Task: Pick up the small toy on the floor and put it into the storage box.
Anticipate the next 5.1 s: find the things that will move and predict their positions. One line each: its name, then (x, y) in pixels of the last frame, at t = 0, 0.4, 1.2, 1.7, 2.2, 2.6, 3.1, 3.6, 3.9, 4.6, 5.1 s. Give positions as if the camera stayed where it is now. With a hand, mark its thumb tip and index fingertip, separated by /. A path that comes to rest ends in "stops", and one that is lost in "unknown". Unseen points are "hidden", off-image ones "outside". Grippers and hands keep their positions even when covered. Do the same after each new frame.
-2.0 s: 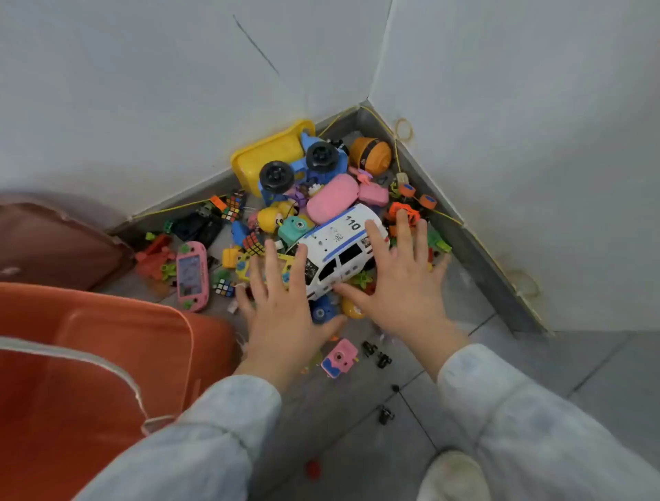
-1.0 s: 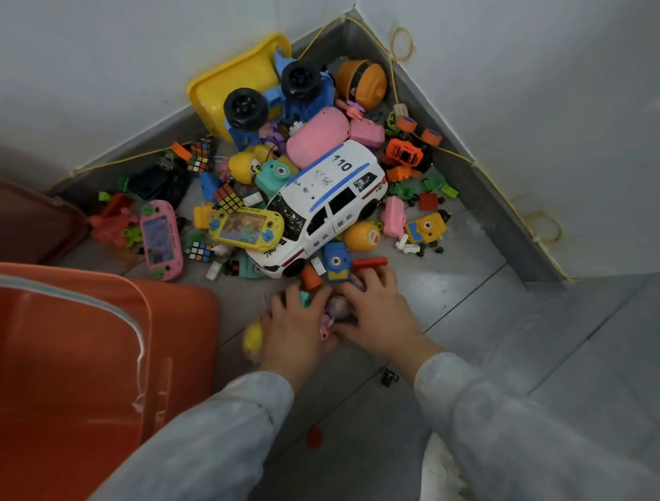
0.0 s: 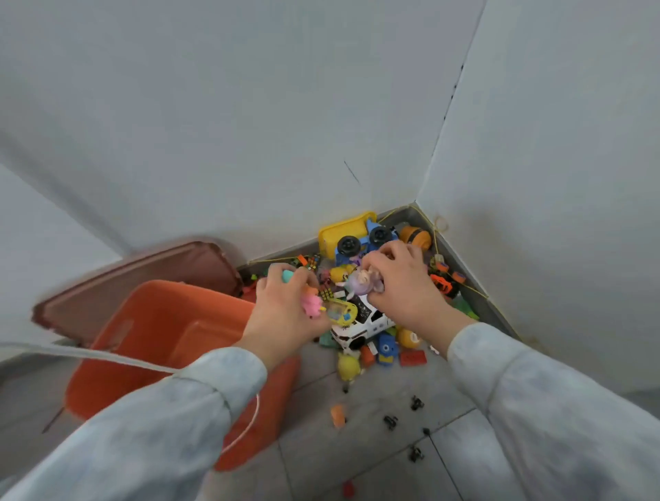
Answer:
pink and teal toy cameras: (309, 301) (193, 308) (188, 399) stops
purple animal figure with small toys: (361, 281) (248, 316) (233, 346) stops
blue and yellow small toys: (386, 348) (386, 348) (386, 348) (386, 348) (386, 348) (386, 348) (386, 348) (392, 357) (388, 374) (378, 364) (256, 320)
orange toy ball with pink toy: (409, 337) (409, 337) (409, 337) (409, 337) (409, 337) (409, 337) (409, 337) (409, 345) (400, 360) (421, 352) (356, 309)
left hand: (324, 319)/(312, 289) (197, 320)/(183, 294) (126, 359)/(153, 333) (163, 345)/(174, 329) (210, 340)/(220, 323) (348, 351)/(352, 330) (380, 386)/(378, 350) (397, 376)/(386, 340) (394, 384)/(389, 344) (389, 372)/(383, 355) (268, 337)/(259, 318)
right hand: (376, 283)/(368, 270) (237, 317)/(233, 302) (223, 341)/(202, 322) (265, 331)/(250, 303) (320, 311)/(304, 282) (419, 332)/(414, 298) (433, 353)/(443, 308) (405, 364)/(407, 323) (404, 372)/(396, 345) (429, 366)/(413, 337) (371, 323)/(342, 291)

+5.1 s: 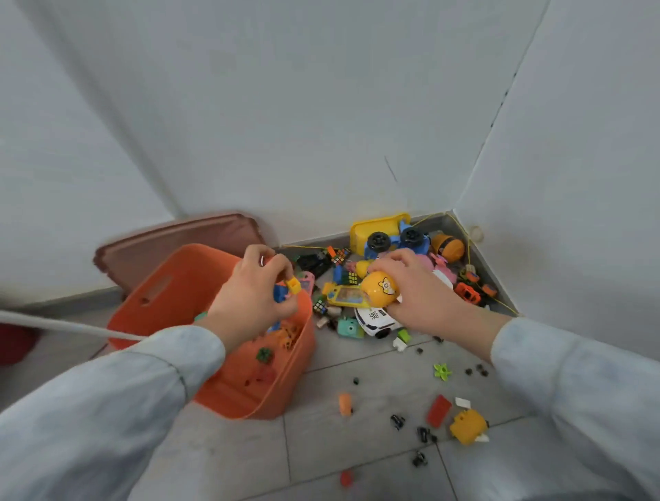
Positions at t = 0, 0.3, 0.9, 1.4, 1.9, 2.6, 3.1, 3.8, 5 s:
blue and yellow small toys: (284, 290) (172, 289) (182, 337) (206, 337) (227, 337) stops
orange toy ball with pink toy: (379, 288) (292, 284) (247, 336) (243, 394) stops
red block with small pieces: (438, 411) (438, 411) (438, 411) (438, 411) (438, 411) (438, 411) (433, 390) (424, 386) (409, 382)
yellow toy camera: (468, 426) (468, 426) (468, 426) (468, 426) (468, 426) (468, 426) (441, 407) (441, 395) (480, 428)
left hand: (293, 300)/(287, 280) (170, 301)/(156, 278) (154, 330)/(153, 311) (228, 308)/(235, 288) (352, 334)/(360, 317) (368, 491)/(380, 421) (375, 432)/(371, 399) (417, 430)/(410, 385) (428, 381)/(417, 365)
right hand: (393, 305)/(368, 270) (299, 300)/(272, 266) (253, 339)/(232, 302) (314, 311)/(302, 270) (404, 367)/(404, 327) (428, 483)/(419, 404) (423, 435)/(416, 394) (433, 398)/(432, 378) (476, 418)/(482, 409)

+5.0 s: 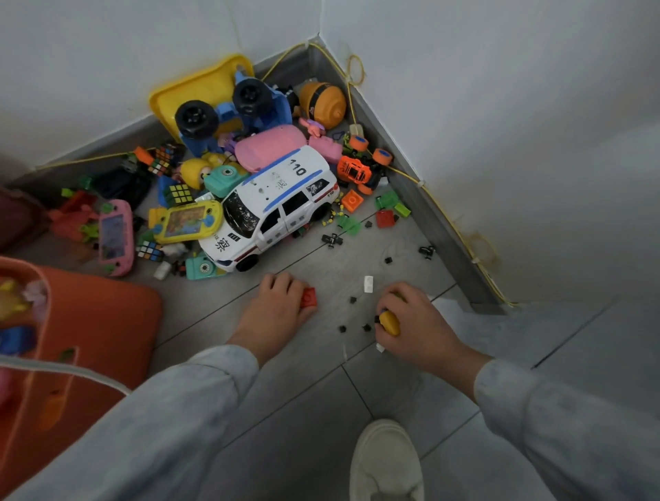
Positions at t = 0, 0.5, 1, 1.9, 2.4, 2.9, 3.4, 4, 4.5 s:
red block with small pieces: (307, 297) (244, 271) outside (35, 349) stops
yellow toy camera: (389, 322) (335, 289) (107, 239) (69, 324) stops
teal toy camera with small blocks: (201, 268) (201, 268) (201, 268) (201, 268) (201, 268) (201, 268) (201, 268) (239, 289) (277, 292)
orange and black toy car: (355, 170) (355, 170) (355, 170) (355, 170) (355, 170) (355, 170) (355, 170) (358, 200) (343, 215)
left hand: (315, 305)/(303, 285) (227, 306)/(209, 272) outside outside outside (189, 255)/(187, 214) (251, 295)/(209, 265) (271, 307)/(230, 279) (303, 341)/(306, 288)
right hand: (377, 330)/(381, 318) (306, 317)/(306, 305) outside outside (121, 272)/(131, 230) (299, 241)/(304, 225) (334, 213)/(341, 167) (347, 235)/(350, 219) (333, 250)/(345, 185)

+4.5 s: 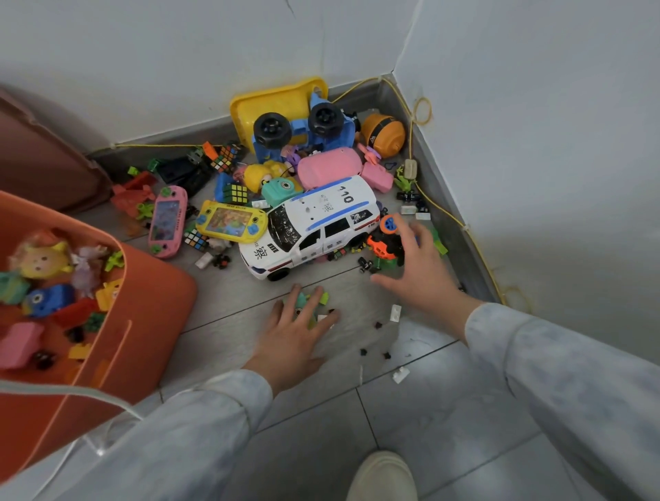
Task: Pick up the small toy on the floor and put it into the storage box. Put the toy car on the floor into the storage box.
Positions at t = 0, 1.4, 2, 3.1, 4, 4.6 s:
white toy police car: (310, 226) (310, 226) (310, 226) (310, 226) (309, 222) (312, 243)
teal toy camera with small blocks: (307, 303) (259, 258) outside hidden (51, 349) (51, 349)
orange and black toy car: (387, 243) (356, 251) (92, 236) (102, 310) stops
left hand: (325, 356)/(338, 305) (255, 276)/(251, 261) outside (80, 227)/(96, 179) (274, 266)/(254, 226) (289, 269)/(241, 223)
right hand: (372, 275)/(396, 216) (348, 293)/(347, 233) outside (254, 243)/(250, 188) (333, 215)/(361, 174) (346, 252)/(362, 200)

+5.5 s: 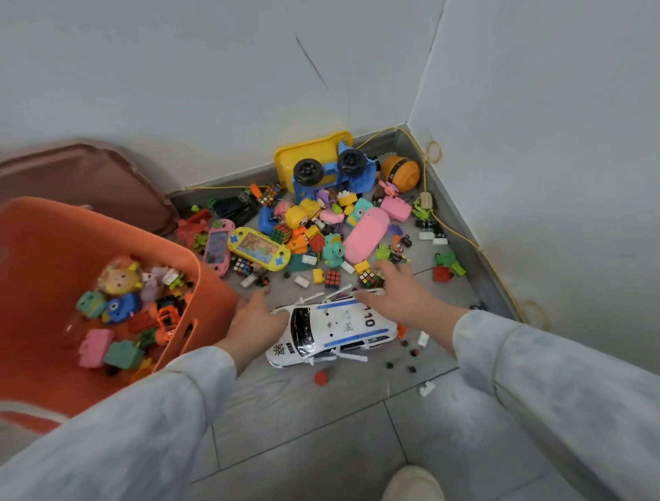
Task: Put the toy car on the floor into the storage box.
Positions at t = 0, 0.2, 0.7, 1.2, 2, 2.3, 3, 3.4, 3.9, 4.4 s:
white toy police car: (332, 329) (325, 346) stops
teal one-eyed toy: (332, 250) (332, 250) (332, 250) (327, 254) (314, 252) (283, 204) (136, 253) (171, 279) stops
mini puzzle cube: (368, 278) (368, 278) (368, 278) (361, 284) (378, 277) (355, 251) (185, 279) (176, 371) stops
left hand: (281, 310)/(267, 287) (300, 286)/(286, 255) (335, 272)/(325, 227) (343, 285)/(342, 255) (319, 272)/(330, 248) (276, 237)/(290, 201) (102, 276)/(103, 238) (91, 255)/(89, 212) (283, 229)/(291, 199) (296, 285)/(272, 240)
right hand: (354, 290)/(374, 263) (356, 279)/(377, 246) (355, 286)/(374, 232) (361, 293)/(363, 266) (380, 287)/(376, 264) (348, 266)/(339, 233) (132, 302)/(100, 272) (142, 283)/(125, 254) (309, 277)/(313, 247) (378, 308)/(408, 275)

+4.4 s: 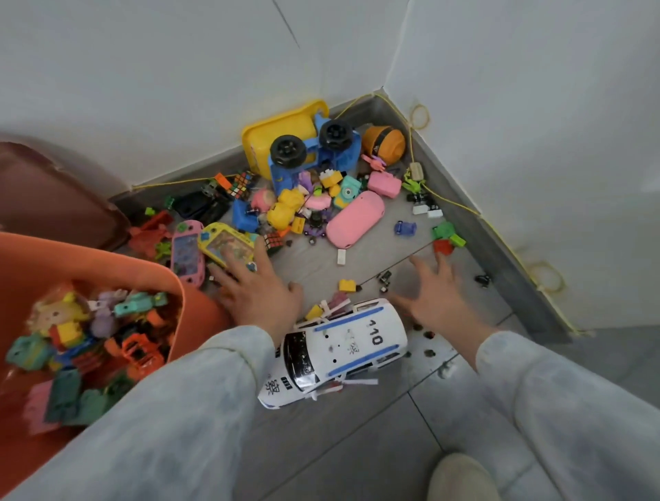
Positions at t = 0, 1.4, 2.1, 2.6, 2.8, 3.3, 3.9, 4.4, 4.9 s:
yellow handheld water game: (229, 248) (289, 257) (201, 179) (106, 293) (99, 299) (83, 315) stops
small pink and yellow toy pieces: (345, 292) (347, 284) (252, 182) (76, 323) (102, 377) (102, 377) hidden hidden hidden
blue toy with yellow block: (244, 216) (244, 216) (244, 216) (244, 216) (244, 216) (244, 216) (244, 216) (244, 216) (252, 244)
pink oval toy with small camera: (355, 219) (355, 219) (355, 219) (355, 219) (355, 219) (355, 219) (355, 219) (332, 235) (341, 268)
left hand: (295, 286)/(258, 237) (299, 272)/(307, 255) (149, 195)/(148, 160) outside outside outside/(15, 191) (279, 227)/(273, 195) (291, 250)/(258, 216) (306, 262)/(275, 238)
right hand: (388, 295)/(413, 255) (347, 291)/(354, 291) (233, 188)/(250, 195) (51, 347)/(24, 323) (44, 345)/(19, 312) (97, 243)/(67, 206) (343, 234)/(336, 181) (320, 246)/(311, 181) (330, 276)/(323, 234)

